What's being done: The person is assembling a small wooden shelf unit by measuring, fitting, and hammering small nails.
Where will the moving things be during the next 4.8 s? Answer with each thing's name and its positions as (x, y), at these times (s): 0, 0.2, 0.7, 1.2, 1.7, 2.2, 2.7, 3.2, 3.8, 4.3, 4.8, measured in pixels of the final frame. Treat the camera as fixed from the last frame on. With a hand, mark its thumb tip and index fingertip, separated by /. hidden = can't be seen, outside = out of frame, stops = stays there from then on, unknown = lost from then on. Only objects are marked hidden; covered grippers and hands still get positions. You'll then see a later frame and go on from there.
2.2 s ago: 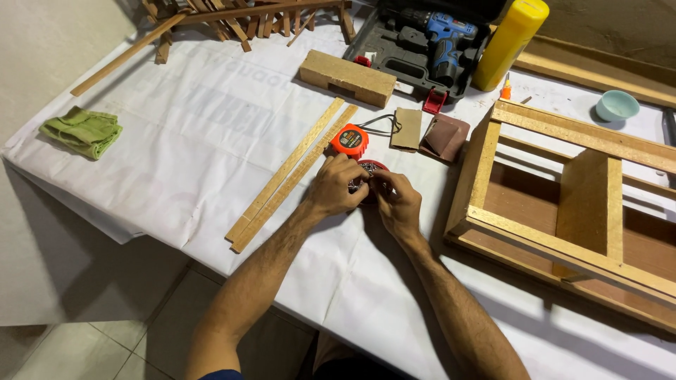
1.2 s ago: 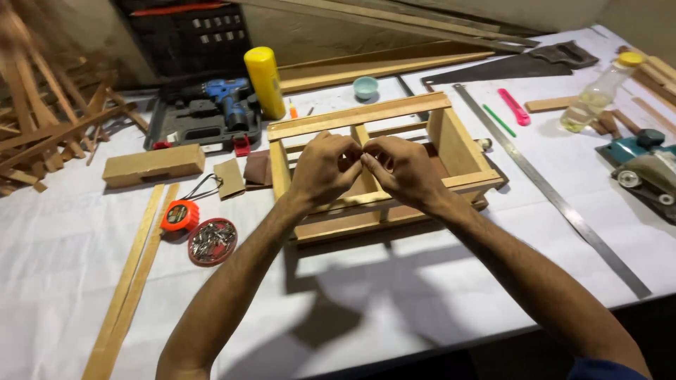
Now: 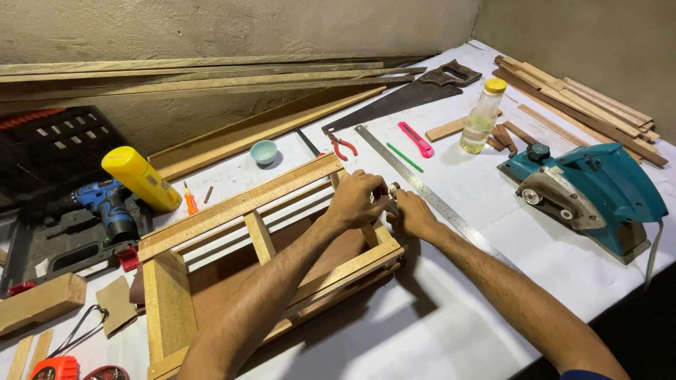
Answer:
claw hammer with black handle: (394, 198) (391, 194) (345, 191) (222, 244) (126, 257) (122, 258) (130, 257) (125, 259) (94, 271) (85, 268) (82, 269)
small metal nail: hidden hidden hidden (168, 255) (132, 260) (132, 260) (133, 257) (129, 258) (136, 262) stops
left hand: (386, 198)/(381, 197) (381, 193)/(378, 191) (310, 207)/(308, 210) (171, 260)/(170, 257) (129, 268)/(129, 263) (129, 269)/(128, 264) (133, 268)/(137, 264) (131, 267)/(133, 262) (144, 268)/(141, 268) stops
right hand: (390, 214)/(397, 209) (388, 202)/(402, 207) (343, 202)/(357, 192) (237, 246)/(245, 242) (151, 256)/(164, 254) (149, 259)/(161, 256) (159, 255)/(167, 253) (153, 256)/(163, 254) (131, 269)/(135, 255) (126, 262)/(133, 251) (128, 263)/(135, 252)

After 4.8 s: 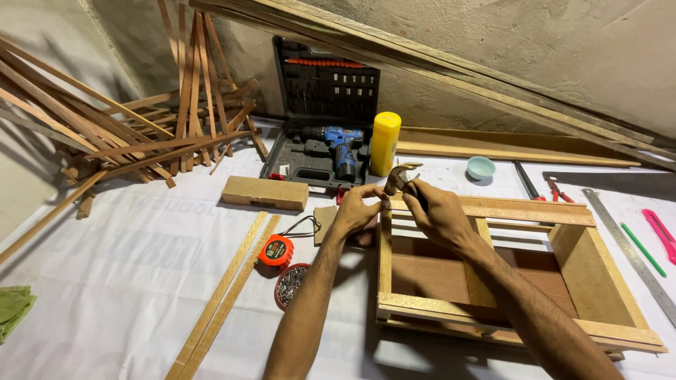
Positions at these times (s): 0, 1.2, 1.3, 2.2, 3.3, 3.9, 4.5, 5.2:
claw hammer with black handle: (408, 187) (412, 180) (404, 190) (407, 191) (405, 191) (407, 189) (442, 175) (510, 196)
left hand: (390, 204)/(386, 203) (386, 208)/(374, 193) (388, 206)/(374, 195) (388, 209)/(373, 199) (385, 206)/(372, 199) (388, 205)/(373, 200) (408, 221)/(414, 200) (442, 210)/(436, 213)
right hand: (407, 197)/(407, 193) (410, 193)/(410, 181) (404, 201)/(402, 195) (408, 203)/(408, 192) (410, 204)/(406, 197) (410, 201)/(408, 191) (438, 179)/(436, 184) (505, 199)/(502, 209)

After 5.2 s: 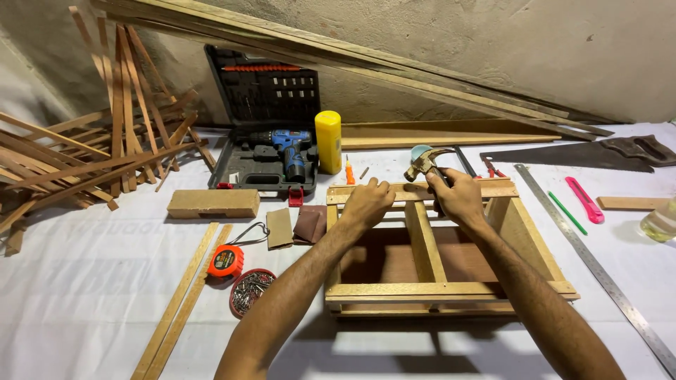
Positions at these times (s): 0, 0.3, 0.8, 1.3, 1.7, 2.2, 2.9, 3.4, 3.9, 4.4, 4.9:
claw hammer with black handle: (434, 173) (420, 180) (318, 213) (269, 249) (265, 256) (257, 254) (334, 209) (429, 179) (447, 178) (449, 177) (442, 180)
small metal nail: hidden hidden hidden hidden hidden (237, 270) (320, 227) (414, 193) (424, 189) stops
left hand: (382, 195)/(377, 198) (373, 211)/(384, 189) (272, 242)/(274, 237) (241, 293)/(242, 286) (246, 290)/(249, 284) (236, 273)/(235, 270) (315, 229)/(319, 223) (409, 194)/(409, 190) (418, 192)/(417, 190) (420, 195)/(417, 192) (423, 197)/(414, 192)
right hand: (430, 176)/(430, 186) (417, 182)/(417, 182) (307, 223)/(309, 218) (254, 265)/(269, 240) (251, 272)/(265, 249) (244, 270)/(257, 247) (323, 225)/(332, 211) (417, 192)/(427, 178) (435, 187)/(447, 173) (438, 186)/(450, 171) (441, 189)/(442, 181)

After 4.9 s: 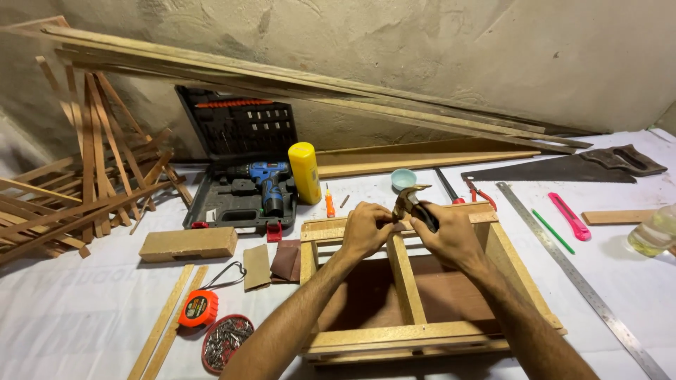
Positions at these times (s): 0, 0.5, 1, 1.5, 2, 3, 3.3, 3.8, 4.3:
left hand: (400, 227)/(392, 222) (400, 228)/(392, 224) (401, 229)/(393, 226) (400, 233)/(384, 213) (389, 228)/(383, 214) (397, 232)/(381, 219) (399, 231)/(382, 219) (386, 232)/(382, 220) (389, 229)/(382, 220)
right hand: (417, 220)/(417, 211) (415, 222)/(417, 214) (418, 220)/(422, 214) (420, 220)/(426, 208) (417, 224)/(421, 214) (414, 231)/(417, 217) (415, 235)/(419, 228) (419, 232)/(419, 220) (415, 234)/(415, 216)

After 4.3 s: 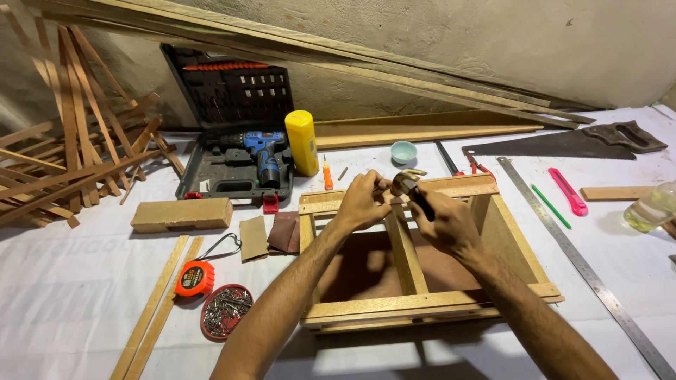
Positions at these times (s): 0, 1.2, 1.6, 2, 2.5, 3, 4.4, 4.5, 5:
claw hammer with black handle: (413, 192) (402, 195) (345, 217) (223, 272) (236, 275) (242, 272) (254, 283) stops
thin light wooden strip: (150, 306) (150, 306) (150, 306) (150, 306) (150, 306) (150, 306) (97, 316) (92, 310) (75, 290)
left hand: (388, 199)/(381, 191) (368, 205)/(368, 190) (301, 233)/(299, 220) (208, 280)/(205, 272) (214, 313)/(213, 305) (189, 311)/(190, 306) (130, 314)/(117, 307) (125, 314)/(117, 308) (126, 283)/(123, 274)
right hand: (416, 204)/(416, 186) (401, 204)/(405, 192) (348, 224)/(348, 206) (230, 275)/(237, 251) (254, 283)/(244, 262) (251, 282)/(251, 259) (148, 293)/(138, 291) (146, 291)/(139, 288) (163, 261)/(154, 253)

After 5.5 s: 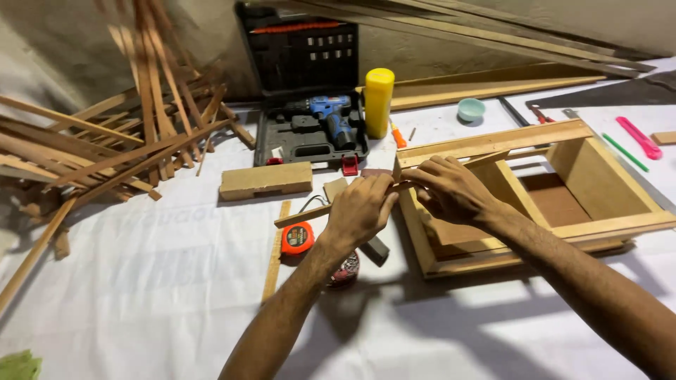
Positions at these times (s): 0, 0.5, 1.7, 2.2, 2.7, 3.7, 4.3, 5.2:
thin light wooden strip: (396, 186) (490, 172) (514, 159) (511, 147) stops
left hand: (396, 198)/(388, 186) (477, 181)/(477, 168) (498, 169)/(485, 159) (500, 160)/(488, 158) (494, 160)/(490, 154) (475, 158)/(487, 153) stops
right hand: (421, 191)/(403, 173) (502, 186)/(497, 165) (525, 172)/(519, 159) (528, 166)/(520, 157) (531, 162)/(532, 152) (547, 149)/(536, 144) (544, 150)/(536, 147) (539, 164)/(533, 147)

